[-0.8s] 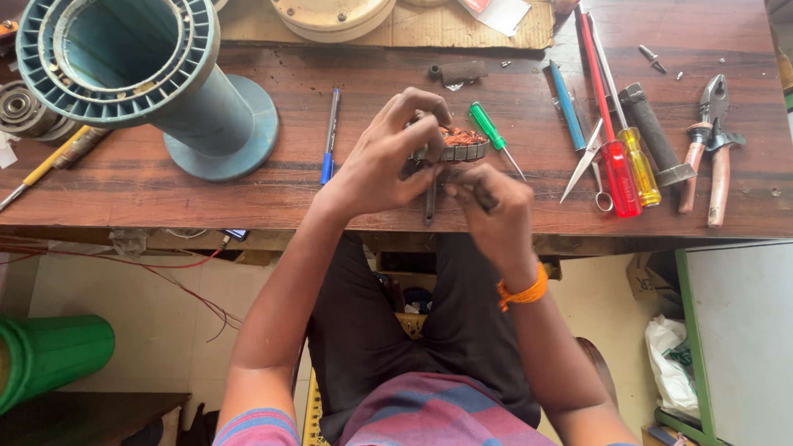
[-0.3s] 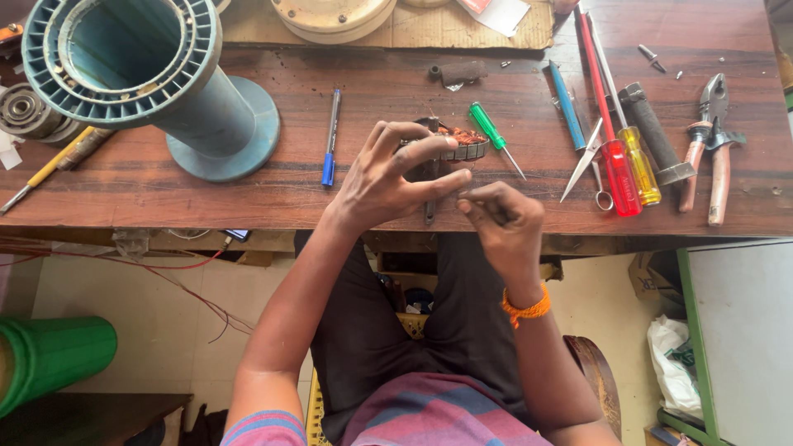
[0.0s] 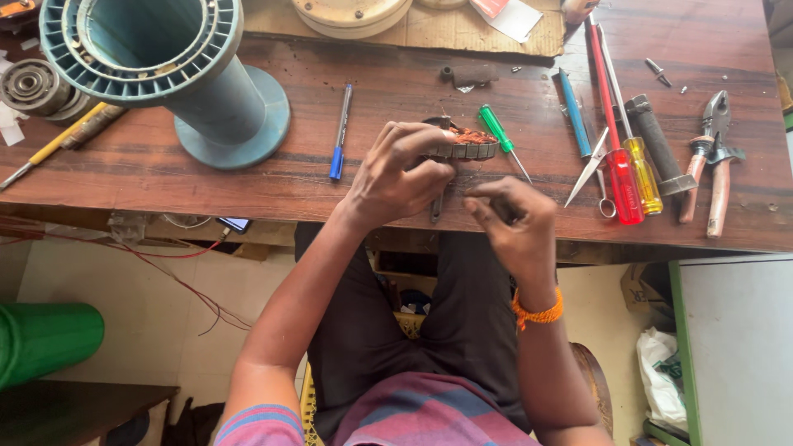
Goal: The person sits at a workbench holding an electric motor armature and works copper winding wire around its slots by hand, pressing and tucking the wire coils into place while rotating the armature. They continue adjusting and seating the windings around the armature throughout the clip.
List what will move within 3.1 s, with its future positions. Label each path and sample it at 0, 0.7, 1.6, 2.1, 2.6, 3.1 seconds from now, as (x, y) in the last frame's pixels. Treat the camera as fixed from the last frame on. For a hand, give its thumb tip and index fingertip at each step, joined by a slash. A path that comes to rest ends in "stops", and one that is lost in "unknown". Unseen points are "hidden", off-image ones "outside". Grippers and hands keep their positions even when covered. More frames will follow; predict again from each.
copper-wound motor armature with shaft: (456, 144) (458, 145) (465, 147) (453, 139) (443, 127) (446, 126)
left hand: (449, 177)/(441, 173) (451, 168)/(447, 164) (447, 171)/(464, 152) (444, 169)/(461, 148) (433, 172)/(450, 160) (441, 167)/(451, 155)
right hand: (468, 199)/(472, 193) (467, 110)/(468, 107) (456, 184)/(460, 178) (448, 189)/(456, 189) (438, 185)/(445, 182) (440, 190)/(444, 183)

